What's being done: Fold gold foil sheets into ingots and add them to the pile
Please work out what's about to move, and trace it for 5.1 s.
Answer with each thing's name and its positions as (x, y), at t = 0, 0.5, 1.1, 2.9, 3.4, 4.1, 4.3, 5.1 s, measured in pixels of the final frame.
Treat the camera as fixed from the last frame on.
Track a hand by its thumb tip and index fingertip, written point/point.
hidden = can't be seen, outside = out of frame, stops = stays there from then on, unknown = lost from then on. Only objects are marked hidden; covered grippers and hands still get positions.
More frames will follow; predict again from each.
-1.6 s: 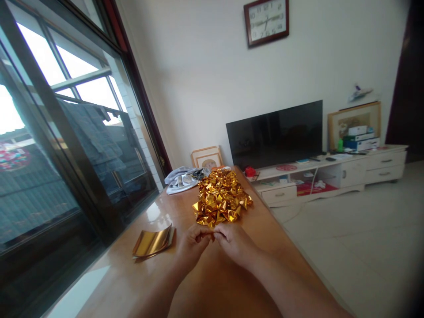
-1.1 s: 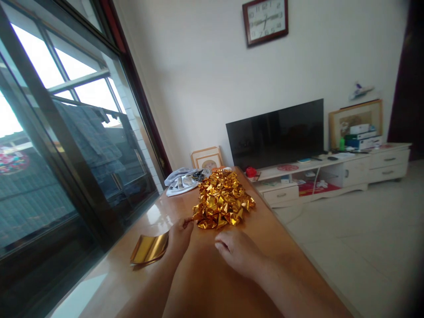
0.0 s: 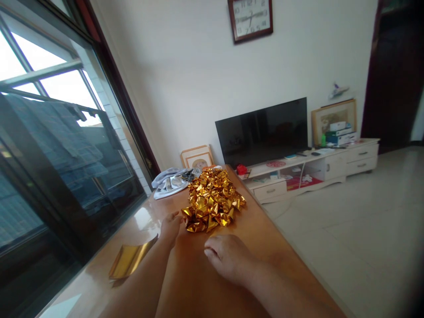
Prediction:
gold foil sheet with white back: (128, 261) (128, 261) (124, 261) hidden (124, 242) (182, 276) (190, 281) (200, 284)
left hand: (183, 217)/(183, 212) (161, 226)/(160, 222) (145, 251)/(144, 253) unknown
right hand: (209, 253)/(212, 259) (210, 253)/(212, 260) (210, 258)/(220, 265) (209, 261)/(219, 269) (207, 256)/(212, 261) (203, 250)/(207, 236) (206, 258)/(206, 244) (217, 264)/(216, 266)

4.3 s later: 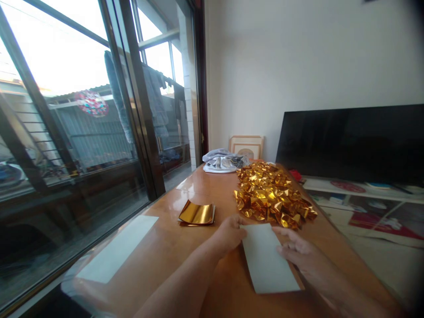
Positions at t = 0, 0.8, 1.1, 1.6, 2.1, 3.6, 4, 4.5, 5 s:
gold foil sheet with white back: (268, 258) (272, 265) (274, 265) (272, 263) (272, 264) (272, 252) (269, 249) (267, 242) (268, 240)
left hand: (246, 237)/(249, 228) (248, 241)/(253, 243) (247, 238)/(250, 240) (214, 212)/(207, 209) (207, 211)/(207, 217) (267, 287)/(269, 269) (260, 273)/(268, 271) (254, 266)/(260, 268) unknown
right hand: (278, 245)/(270, 232) (281, 256)/(277, 256) (283, 256)/(278, 256) (286, 258)/(279, 255) (286, 258)/(279, 255) (281, 253)/(275, 245) (280, 252)/(276, 245) (283, 261)/(278, 259) (288, 290)/(278, 274)

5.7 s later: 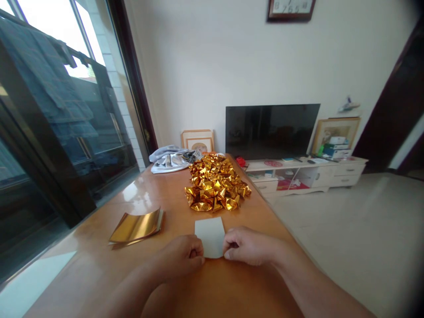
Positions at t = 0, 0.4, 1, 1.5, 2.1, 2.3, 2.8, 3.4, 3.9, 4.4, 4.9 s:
left hand: (201, 260)/(200, 265) (199, 255)/(194, 263) (198, 252)/(192, 261) (200, 252)/(193, 260) (201, 255)/(194, 261) (202, 252)/(194, 260) (204, 255)/(195, 261) (204, 259)/(194, 261) (206, 257)/(214, 262) (207, 260)/(218, 266) (211, 268)/(215, 272)
right hand: (230, 259)/(228, 259) (227, 251)/(231, 255) (227, 247)/(232, 251) (228, 250)/(232, 252) (230, 254)/(234, 256) (229, 253)/(234, 255) (227, 252)/(234, 256) (227, 255)/(233, 257) (226, 255)/(234, 251) (230, 255)/(239, 251) (231, 255)/(240, 251)

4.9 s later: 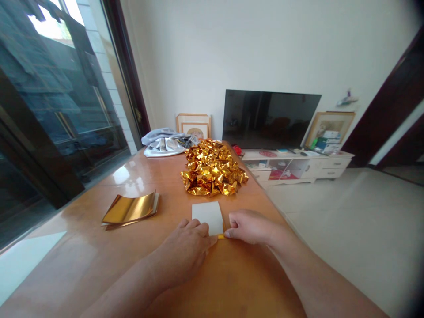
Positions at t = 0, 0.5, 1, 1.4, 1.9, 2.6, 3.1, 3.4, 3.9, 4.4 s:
gold foil sheet with white back: (209, 219) (208, 220) (208, 221) (207, 221) (205, 223) (204, 224) (205, 223) (206, 222) (208, 209) (201, 205)
left hand: (209, 247)/(212, 250) (210, 257)/(215, 250) (210, 259)/(215, 250) (208, 259)/(213, 251) (194, 260)/(194, 253) (181, 252)/(183, 248) (180, 239)/(183, 247) (185, 234)/(183, 244) (190, 227)/(191, 228) (201, 216)/(203, 212)
right hand: (227, 236)/(235, 232) (231, 242)/(229, 246) (234, 247)/(239, 249) (230, 254)/(226, 253) (231, 261)/(228, 256) (230, 264)/(226, 256) (225, 250)/(228, 252) (225, 237)/(226, 238) (219, 223)/(220, 227) (213, 222)/(214, 225)

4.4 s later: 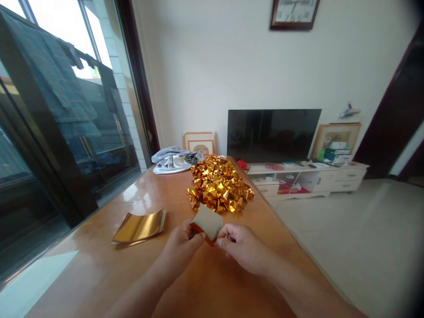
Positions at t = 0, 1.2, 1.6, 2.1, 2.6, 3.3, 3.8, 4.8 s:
gold foil sheet with white back: (208, 223) (214, 231) (214, 234) (214, 231) (220, 232) (214, 238) stops
left hand: (208, 235)/(210, 231) (216, 249)/(215, 257) (215, 249)/(212, 259) (214, 249)/(213, 257) (192, 246)/(192, 253) (203, 260)/(206, 268) (202, 257)/(206, 264) (202, 258)/(204, 262)
right hand: (220, 242)/(221, 245) (224, 250)/(226, 252) (238, 245)/(240, 250) (223, 250)/(225, 253) (230, 244)/(234, 248) (232, 252)/(231, 258) (229, 248)/(229, 249) (230, 248)/(230, 247)

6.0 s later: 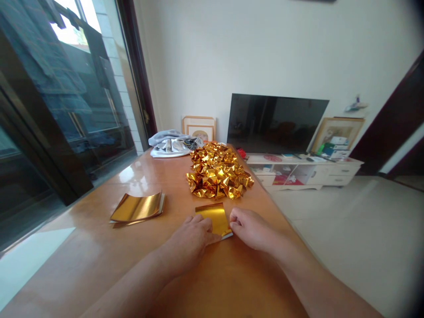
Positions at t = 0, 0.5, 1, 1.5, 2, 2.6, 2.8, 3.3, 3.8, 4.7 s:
left hand: (209, 242)/(222, 243) (210, 243)/(220, 244) (203, 242)/(222, 243) (207, 240)/(220, 248) (206, 240)/(212, 251) (206, 240)/(212, 249) (203, 240)/(208, 250) (197, 244)/(208, 242) (198, 243)/(208, 244) (196, 244)/(213, 249)
right hand: (234, 225)/(233, 228) (242, 256)/(230, 247) (232, 249)/(227, 245) (226, 253)/(221, 252) (218, 253)/(215, 247) (211, 257)/(208, 250) (216, 258)/(210, 252) (215, 260)/(206, 253) (208, 265)/(195, 258) (236, 236)/(239, 244)

